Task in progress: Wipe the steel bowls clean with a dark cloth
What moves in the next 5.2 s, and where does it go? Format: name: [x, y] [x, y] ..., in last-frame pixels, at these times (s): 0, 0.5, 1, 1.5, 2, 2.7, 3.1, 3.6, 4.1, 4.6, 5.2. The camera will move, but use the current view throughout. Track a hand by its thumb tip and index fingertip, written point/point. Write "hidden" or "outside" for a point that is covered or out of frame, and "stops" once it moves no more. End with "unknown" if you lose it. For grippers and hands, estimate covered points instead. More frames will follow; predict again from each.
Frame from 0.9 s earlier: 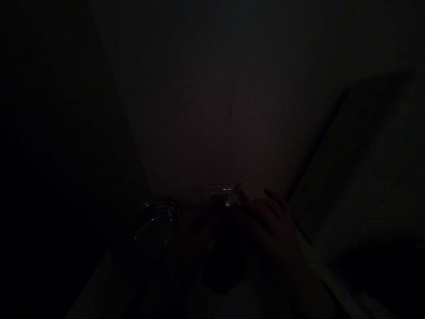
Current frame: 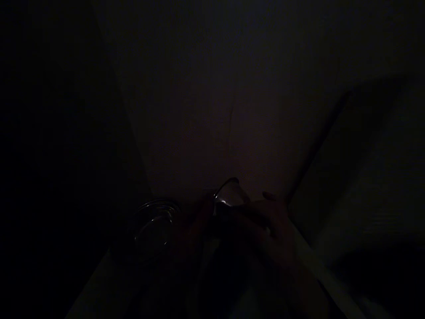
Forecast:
small steel bowl: [231, 200] [236, 203] [239, 210] [243, 212] [243, 213] [238, 209] [242, 215] [234, 203] [227, 193] [238, 205] [241, 204]
dark cloth: [227, 259] [227, 258] [234, 255] [235, 255] [234, 255] [231, 261] [235, 257] [231, 244] [225, 251] [234, 255] [239, 251]
left hand: [215, 197]/[217, 197] [220, 204]/[225, 200] [227, 210]/[231, 204] [230, 214]/[235, 207] [234, 214]/[240, 208] [228, 210]/[234, 210] [231, 212]/[237, 212] unknown
right hand: [240, 224]/[232, 215] [249, 214]/[244, 202] [253, 210]/[248, 203] [255, 207]/[252, 202] [253, 210]/[247, 203] [232, 231]/[225, 220] [248, 212]/[243, 204] [227, 235]/[213, 235] [238, 230]/[225, 223] [247, 216]/[242, 206] [257, 205]/[252, 198]

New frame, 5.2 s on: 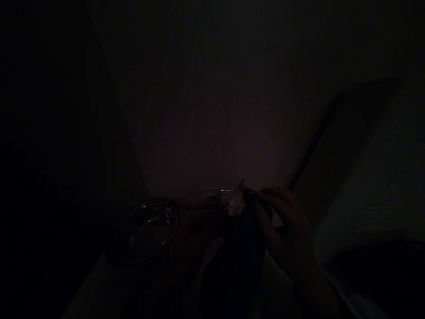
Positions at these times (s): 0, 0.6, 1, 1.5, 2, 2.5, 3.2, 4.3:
small steel bowl: [240, 203] [237, 196] [235, 195] [237, 194] [238, 194] [242, 205] [234, 205] [227, 201]
dark cloth: [238, 250] [227, 254] [229, 252] [231, 243] [225, 248] [230, 257] [230, 248] [240, 196]
left hand: [225, 208]/[229, 212] [218, 199]/[224, 199] [211, 197]/[218, 196] unknown
right hand: [256, 204]/[251, 197] [246, 215]/[240, 204] [236, 227]/[225, 224] [235, 248]/[217, 246] [241, 243]/[220, 237] [257, 213]/[251, 201] [252, 207]/[243, 193] [231, 224]/[219, 206]

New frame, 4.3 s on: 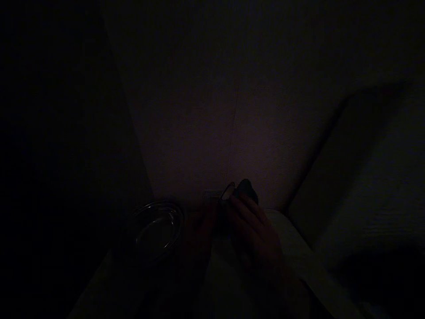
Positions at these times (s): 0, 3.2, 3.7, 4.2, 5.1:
small steel bowl: [230, 203] hidden hidden [226, 213] [228, 229]
dark cloth: [244, 198] [237, 203] [253, 200] [260, 210] [245, 212]
right hand: [235, 225]/[222, 207] [225, 253]/[217, 256] [253, 239]/[247, 238] [272, 218]/[266, 206] [252, 220]/[242, 206]

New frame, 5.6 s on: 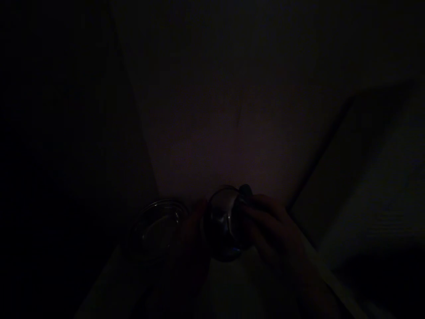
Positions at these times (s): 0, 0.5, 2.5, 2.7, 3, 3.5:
small steel bowl: [226, 222] [226, 221] [222, 216] [223, 217] [225, 219] [218, 216]
dark cloth: [246, 213] [244, 214] [245, 208] [246, 210] [246, 214] [249, 229]
right hand: [248, 221]/[239, 210] [246, 222]/[237, 210] [244, 234]/[225, 223] [242, 240]/[227, 231] [251, 219]/[242, 203] [253, 241]/[247, 197]

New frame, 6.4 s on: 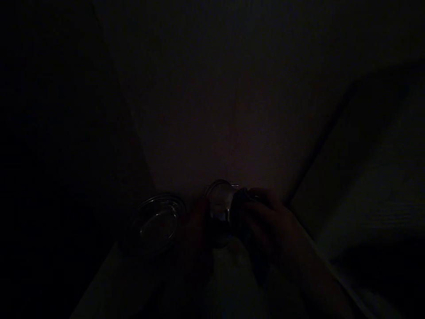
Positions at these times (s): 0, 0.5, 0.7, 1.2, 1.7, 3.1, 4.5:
dark cloth: [246, 225] [243, 229] [245, 230] [244, 227] [246, 227] [243, 222] [236, 219]
right hand: [244, 217]/[232, 212] [239, 222]/[228, 212] [241, 221]/[230, 212] [241, 221]/[231, 213] [246, 218]/[237, 209] [243, 217]/[235, 209] [237, 223]/[223, 214]

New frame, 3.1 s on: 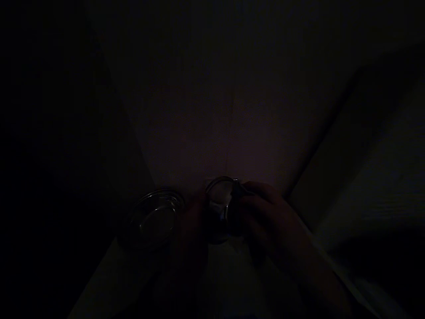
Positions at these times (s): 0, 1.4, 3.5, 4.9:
small steel bowl: [223, 209] hidden [225, 199] [222, 198]
dark cloth: [242, 214] [236, 211] [237, 210] [232, 206]
right hand: [243, 210]/[234, 202] [237, 215]/[222, 207] [237, 211]/[225, 198] [237, 216]/[222, 201]

